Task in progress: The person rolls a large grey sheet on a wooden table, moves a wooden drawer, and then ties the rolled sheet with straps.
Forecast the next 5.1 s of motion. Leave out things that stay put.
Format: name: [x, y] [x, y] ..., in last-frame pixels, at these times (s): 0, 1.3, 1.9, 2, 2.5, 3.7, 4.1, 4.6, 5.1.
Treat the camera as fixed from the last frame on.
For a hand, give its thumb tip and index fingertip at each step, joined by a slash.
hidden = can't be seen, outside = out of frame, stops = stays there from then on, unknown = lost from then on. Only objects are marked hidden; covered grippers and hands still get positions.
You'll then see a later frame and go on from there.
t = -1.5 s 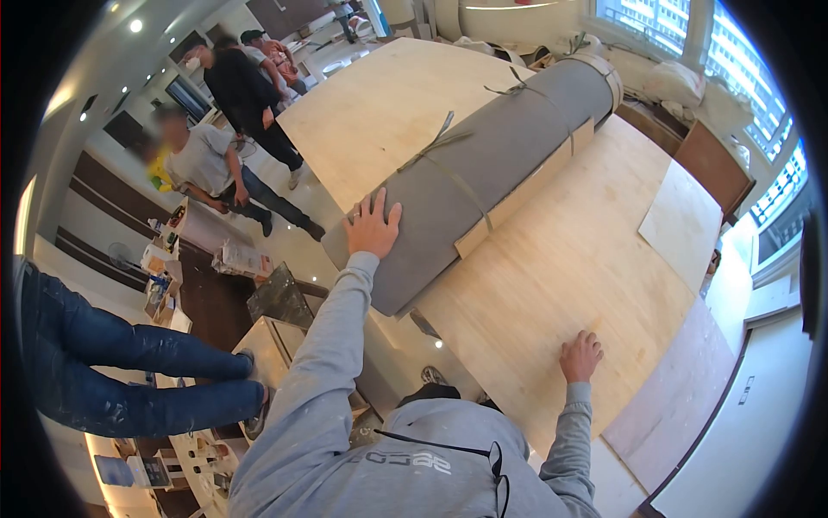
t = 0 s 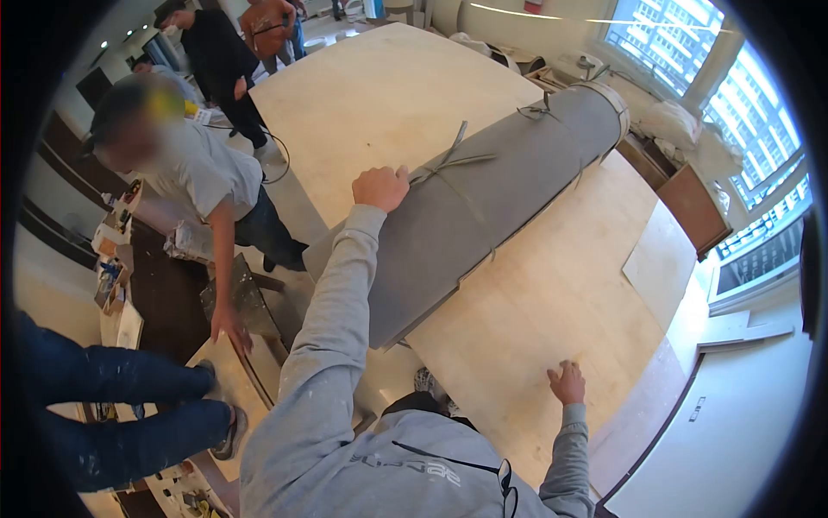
rolled grey sheet: [468, 207] [458, 216] [458, 216] [458, 216] [458, 216] [458, 216] [459, 214] [460, 219] [454, 225]
olive green tie strap: [437, 168] [452, 181] [452, 178] [452, 181] [449, 184] [448, 182] [444, 184] [451, 189] [461, 186]
left hand: [404, 168]/[388, 181] [452, 148]/[447, 158] [459, 156]/[456, 165] [459, 158]/[456, 167] [457, 169]/[453, 167] [444, 172]/[450, 163] [433, 168]/[438, 166] [438, 184]/[450, 177] [449, 185]/[452, 177]
right hand: [550, 371]/[563, 361] [473, 155]/[477, 165] [481, 128]/[476, 144] [482, 132]/[476, 147] [516, 125]/[512, 138] [491, 100]/[489, 95] [487, 149]/[490, 144] [485, 154]/[483, 144] [482, 178]/[479, 158]

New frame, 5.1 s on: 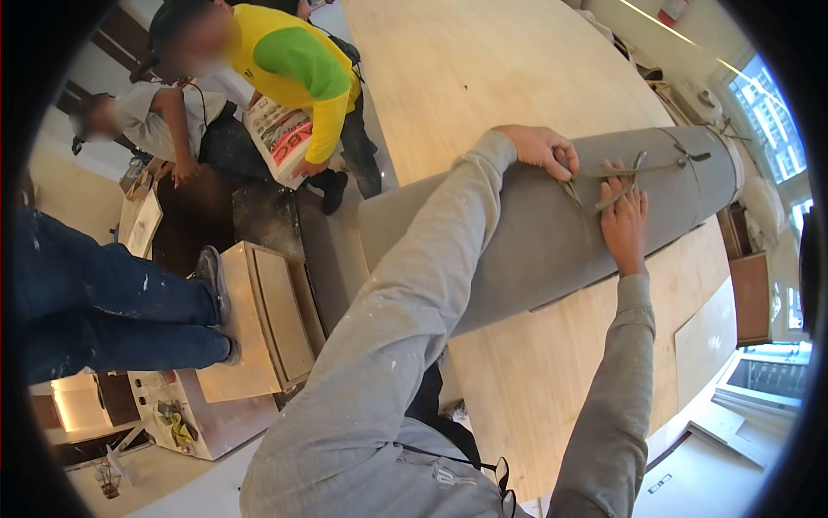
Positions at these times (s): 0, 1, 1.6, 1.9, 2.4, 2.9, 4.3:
rolled grey sheet: [550, 227] [581, 249] [596, 254] [597, 241] [587, 237] [581, 237] [581, 235]
olive green tie strap: [569, 181] [587, 217] [591, 214] [600, 215] [595, 208] [591, 219] [592, 208]
left hand: [567, 181]/[571, 171] [572, 202]/[576, 186] [550, 185]/[555, 176] [573, 196]/[565, 176] [572, 196]/[564, 180] [574, 209]/[570, 189] [566, 192]/[572, 180]
right hand: [604, 190]/[609, 165] [589, 232]/[595, 212] [596, 242]/[601, 221] [597, 228]/[597, 203] [598, 208]/[594, 183] stops

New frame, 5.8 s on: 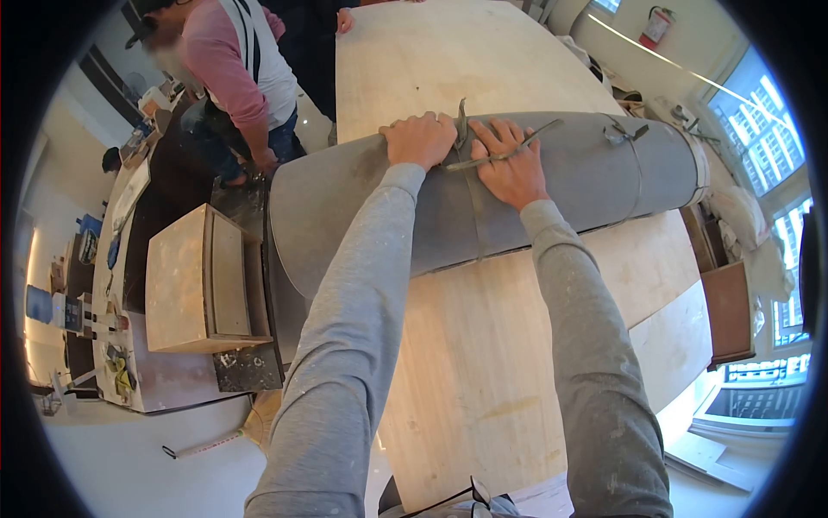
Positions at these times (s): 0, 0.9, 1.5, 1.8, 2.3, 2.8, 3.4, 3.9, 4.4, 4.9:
left hand: [438, 123]/[430, 126] [278, 178]/[272, 203] [278, 178]/[267, 197] [277, 180]/[267, 196] [278, 181]/[270, 198] stops
right hand: [478, 147]/[476, 123] [478, 146]/[478, 121] [478, 145]/[479, 121] [479, 145]/[479, 119] [480, 144]/[479, 119] [479, 146]/[481, 121] [478, 145]/[482, 121] [456, 164]/[464, 156] [450, 156]/[457, 150] [452, 156]/[454, 148]

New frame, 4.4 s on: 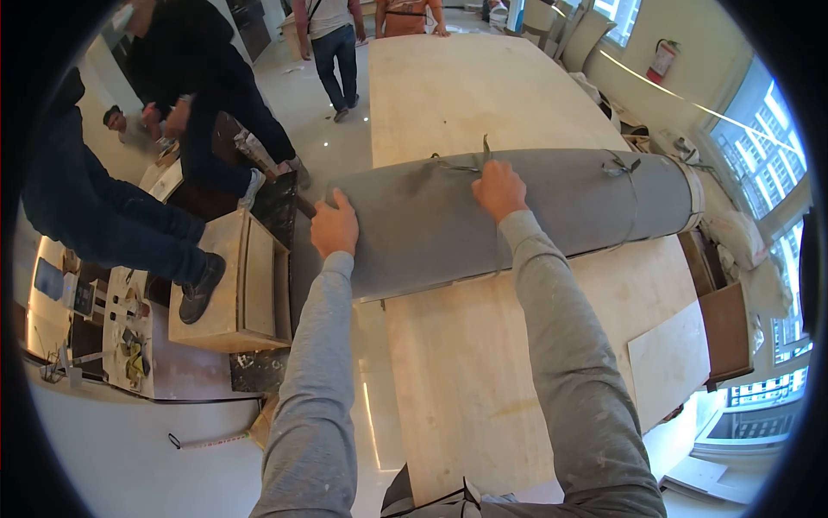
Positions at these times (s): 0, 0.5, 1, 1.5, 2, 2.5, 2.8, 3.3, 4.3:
right hand: [480, 183]/[486, 179] [481, 184]/[482, 178] [492, 174]/[491, 162] [487, 177]/[492, 174] [495, 178]/[497, 176] [491, 181]/[498, 174] [490, 184]/[495, 176] [480, 185]/[485, 176] [489, 176]/[497, 177]

